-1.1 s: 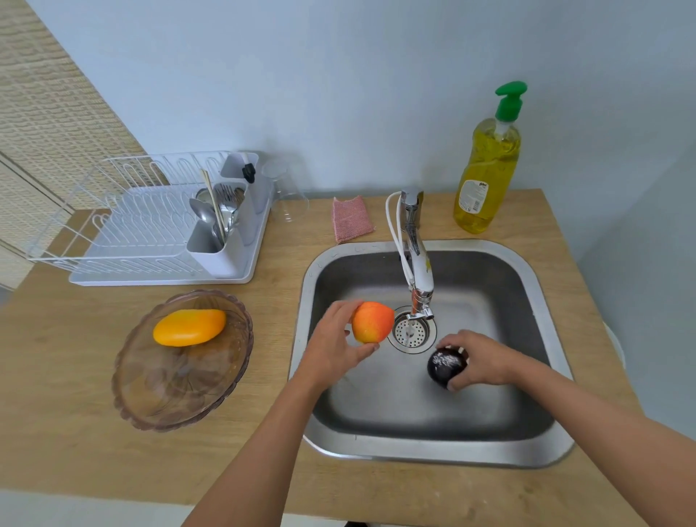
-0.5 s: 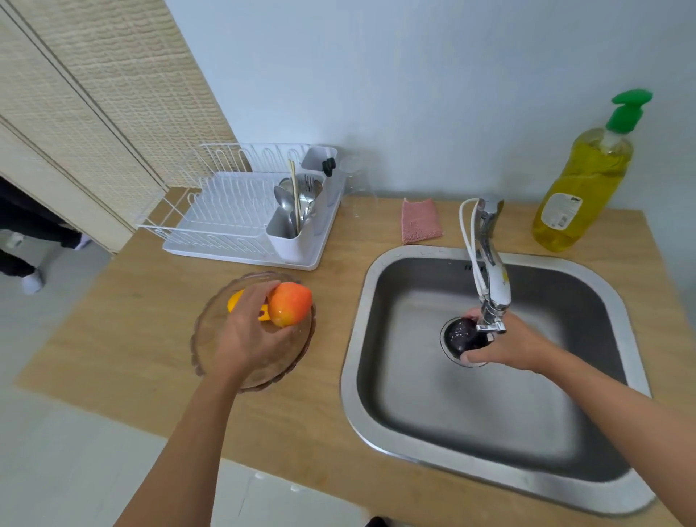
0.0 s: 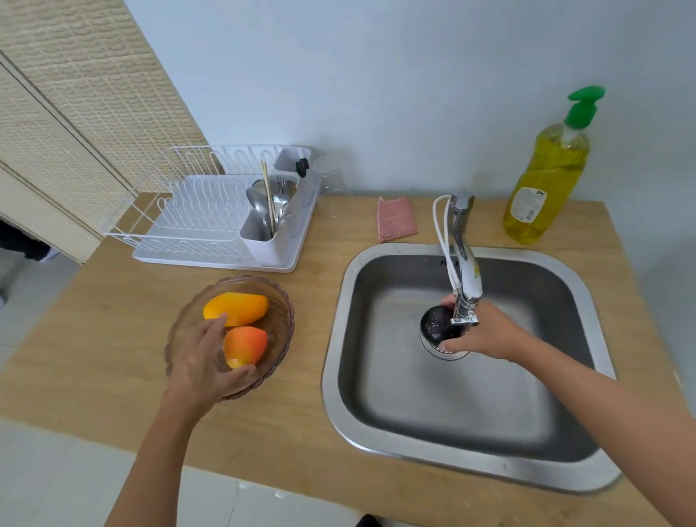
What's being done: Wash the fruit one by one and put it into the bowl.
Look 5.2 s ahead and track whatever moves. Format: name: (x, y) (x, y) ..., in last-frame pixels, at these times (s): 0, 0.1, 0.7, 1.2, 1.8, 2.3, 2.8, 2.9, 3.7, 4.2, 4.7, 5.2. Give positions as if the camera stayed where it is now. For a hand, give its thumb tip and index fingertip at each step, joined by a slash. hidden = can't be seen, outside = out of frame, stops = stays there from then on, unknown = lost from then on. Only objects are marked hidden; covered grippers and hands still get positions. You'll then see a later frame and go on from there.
dark purple plum: (439, 325) (443, 326) (458, 343) (454, 330) (458, 329) (459, 330) (460, 330) (458, 331) (459, 331) (458, 328) (438, 333) (376, 323)
left hand: (253, 365)/(225, 321) (270, 347)/(236, 304) (454, 366)/(464, 325) (459, 360)/(451, 314) (464, 353)/(461, 310) (465, 352)/(466, 307) (470, 354)/(467, 313) (466, 355)/(465, 313) (471, 347)/(467, 314) (465, 355)/(462, 302) (449, 355)/(437, 320) (390, 343)/(372, 304)
right hand: (442, 349)/(441, 312) (446, 349)/(447, 314) (458, 355)/(455, 326) (468, 337)/(461, 319) (465, 350)/(459, 308) (468, 332)/(462, 312) (464, 350)/(462, 312) (464, 337)/(462, 317) (466, 345)/(461, 319) (465, 331)/(461, 318) (481, 264)/(492, 240) (436, 233)/(449, 203)

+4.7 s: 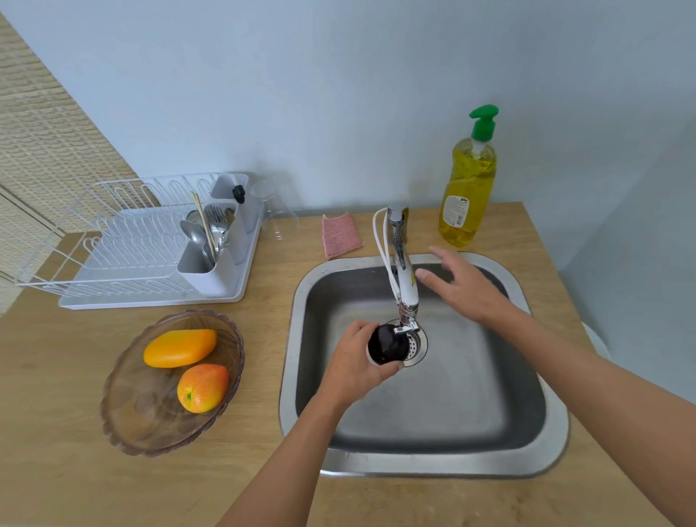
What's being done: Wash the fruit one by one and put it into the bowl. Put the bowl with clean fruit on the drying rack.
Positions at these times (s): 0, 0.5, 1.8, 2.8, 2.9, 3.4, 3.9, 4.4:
red-yellow apple: (202, 388) (202, 388) (202, 388) (111, 350) (99, 325) (104, 239) (132, 221) (143, 220)
dark purple plum: (388, 343) (326, 342) (134, 408) (25, 362) (15, 334) (41, 244) (77, 228) (90, 225)
brown glass bowl: (173, 382) (173, 382) (173, 382) (65, 343) (52, 316) (64, 230) (97, 215) (110, 214)
yellow-orange mango: (179, 348) (179, 348) (179, 348) (88, 302) (77, 279) (86, 209) (114, 197) (126, 196)
left hand: (400, 363)/(387, 330) (342, 361)/(321, 324) (138, 434)/(137, 381) outside/(3, 304) outside (5, 244)/(21, 214) (43, 225)/(52, 198) (58, 223)/(67, 197)
right hand: (416, 272)/(426, 248) (373, 247)/(384, 216) (212, 392)/(230, 340) (127, 350)/(95, 304) (107, 324)/(84, 281) (109, 238)/(109, 218) (139, 223)/(138, 206) (153, 220)/(153, 206)

